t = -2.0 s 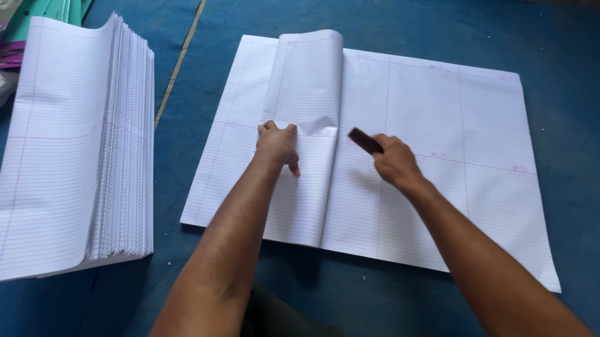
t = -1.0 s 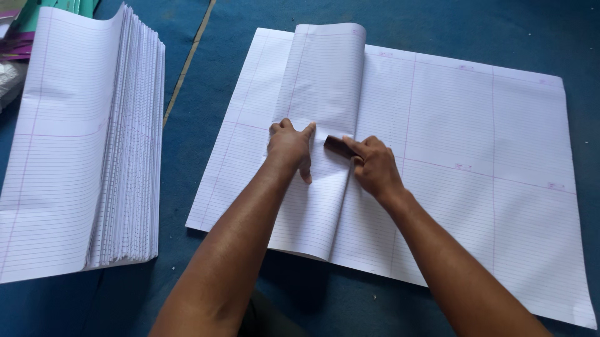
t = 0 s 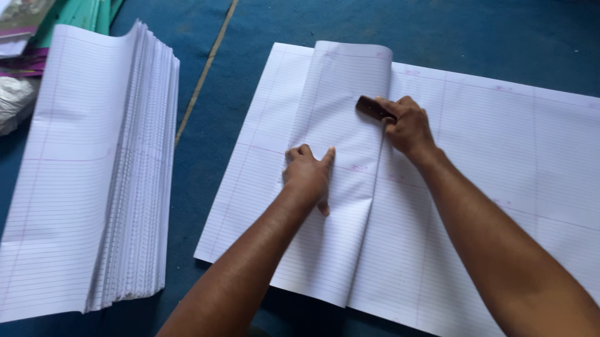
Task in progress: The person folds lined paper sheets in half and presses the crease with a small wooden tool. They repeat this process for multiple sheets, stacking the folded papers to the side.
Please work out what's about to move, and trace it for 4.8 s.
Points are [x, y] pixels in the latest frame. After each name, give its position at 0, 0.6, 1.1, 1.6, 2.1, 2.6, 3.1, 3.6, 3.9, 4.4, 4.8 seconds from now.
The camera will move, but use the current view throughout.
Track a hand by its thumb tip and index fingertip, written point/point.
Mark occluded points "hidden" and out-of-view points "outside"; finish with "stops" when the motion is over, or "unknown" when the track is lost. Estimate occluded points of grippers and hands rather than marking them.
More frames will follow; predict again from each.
small brown wooden creasing tool: [381, 112] [387, 82] [392, 76] [388, 90] [382, 133] [378, 174] [373, 211] [365, 259] [365, 289] [369, 311] [427, 280]
folded bundle of lined paper: [336, 167] [335, 170] [334, 175] [332, 177] [338, 181] [340, 179] stops
left hand: [326, 217]/[333, 148] [324, 220]/[334, 152] [322, 223]/[333, 157] [323, 227]/[332, 161] [325, 228]/[337, 162] [332, 222]/[314, 158] [333, 217]/[307, 170] [335, 213]/[309, 169] [336, 215]/[309, 173] [337, 215]/[312, 178] [337, 216]/[313, 182]
right hand: [387, 121]/[378, 100] [391, 90]/[388, 67] [392, 84]/[401, 63] [390, 98]/[393, 75] [384, 140]/[377, 119] [384, 180]/[372, 158] [380, 217]/[367, 192] [374, 264]/[357, 242] [374, 293]/[354, 271] [378, 310]/[356, 290] [427, 278]/[418, 246]

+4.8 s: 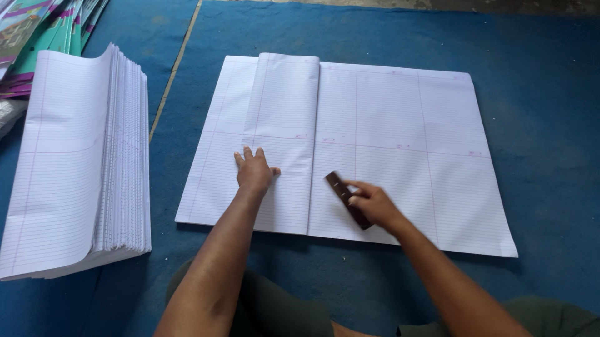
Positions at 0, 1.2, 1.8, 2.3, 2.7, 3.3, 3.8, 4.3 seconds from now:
small brown wooden creasing tool: [349, 200] [427, 191] stops
folded bundle of lined paper: [279, 140] [278, 143] [302, 143] [349, 141] [331, 142] [324, 152] [325, 152] [282, 132]
left hand: [280, 170]/[259, 148] [308, 170]/[297, 152] [317, 154]/[315, 145] [344, 129]/[345, 117] [310, 155]/[310, 142] [303, 178]/[296, 178] [303, 174]/[289, 169] [257, 153]/[241, 144]
right hand: [351, 201]/[342, 181] [390, 180]/[392, 170] [371, 185]/[378, 171] [373, 170]/[366, 177] [359, 178]/[359, 179] [349, 189]/[362, 181] [344, 189]/[353, 180] [302, 171]/[310, 160]

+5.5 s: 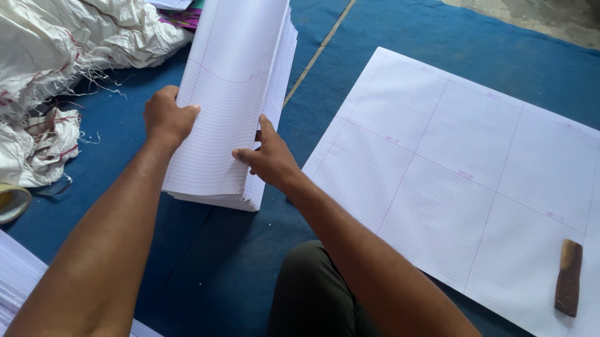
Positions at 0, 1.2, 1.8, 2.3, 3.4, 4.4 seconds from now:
small brown wooden creasing tool: [568, 277] [568, 277] [568, 277] [568, 277] [558, 276] outside
folded bundle of lined paper: [230, 82] [225, 100] [227, 100] [227, 100] [227, 100] hidden
left hand: [199, 105]/[189, 97] [193, 117]/[185, 114] [206, 102]/[187, 75] [326, 117]/[328, 101] [461, 242]/[456, 237] outside/[588, 324]
right hand: [234, 150]/[260, 115] [224, 160]/[258, 137] [267, 143]/[281, 133] [349, 169]/[355, 162] [546, 277]/[568, 279] outside

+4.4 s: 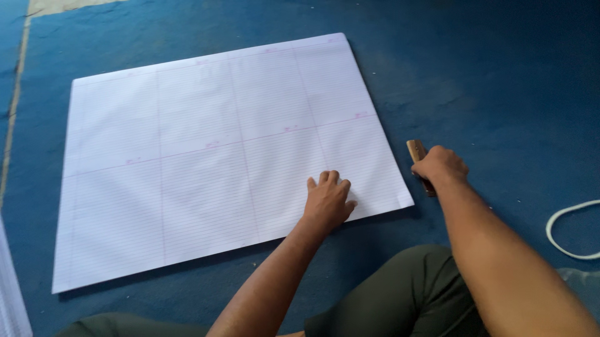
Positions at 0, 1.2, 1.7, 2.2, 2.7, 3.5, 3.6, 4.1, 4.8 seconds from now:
left hand: [351, 204]/[345, 186] [344, 197]/[346, 187] [343, 197]/[345, 185] [360, 175]/[353, 165] [349, 140]/[351, 145] [324, 121]/[338, 127] [322, 119]/[336, 125] [315, 113]/[330, 118] [318, 113]/[329, 118]
right hand: [412, 172]/[430, 162] [396, 171]/[401, 169] [393, 166]/[401, 172] [402, 190]/[408, 206] [368, 193]/[383, 203] [389, 208]/[406, 211] [390, 209]/[409, 210] [388, 208]/[406, 209] [387, 209]/[404, 211]

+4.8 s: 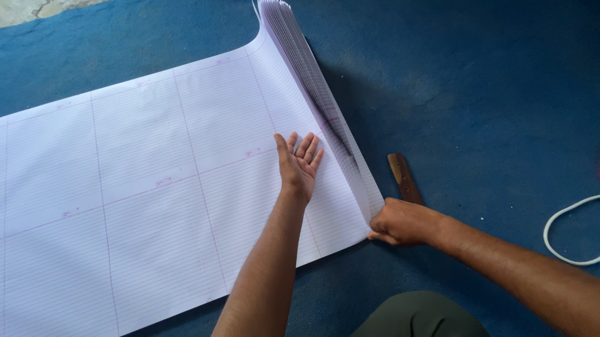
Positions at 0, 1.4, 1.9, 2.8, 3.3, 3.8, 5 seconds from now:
left hand: [277, 137]/[294, 136] [328, 136]/[307, 128] [328, 147]/[293, 119] [333, 142]/[323, 132] [327, 148]/[326, 131] [337, 143]/[325, 134] [336, 143]/[330, 137]

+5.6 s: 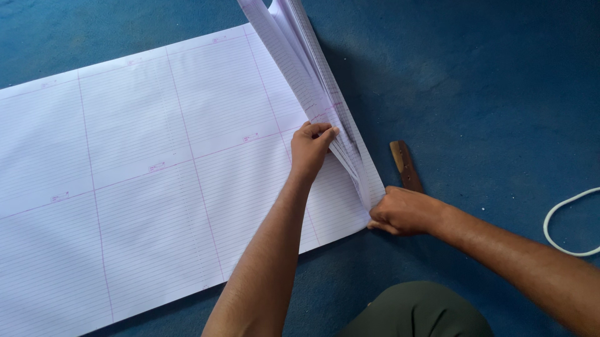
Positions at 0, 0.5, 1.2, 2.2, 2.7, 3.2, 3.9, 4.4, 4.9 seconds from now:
bundle of large lined paper sheets: [192, 161] [191, 162] [192, 161] [192, 164] [192, 163] [189, 166] [178, 173] [173, 177] [166, 174]
left hand: [336, 129]/[333, 131] [332, 129]/[330, 137] [338, 127]/[313, 106] [366, 243]/[370, 189] [370, 249]/[366, 188] [334, 199]/[326, 180] [279, 142]/[283, 153] [233, 159]/[229, 165] [169, 192]/[167, 198]
right hand: [369, 231]/[389, 228] [358, 183]/[390, 188] [364, 129]/[360, 146] [368, 127]/[363, 144] [364, 149]/[363, 155] [363, 146]/[367, 152] [285, 156]/[295, 164] [233, 193]/[246, 193] [238, 194]/[245, 178]

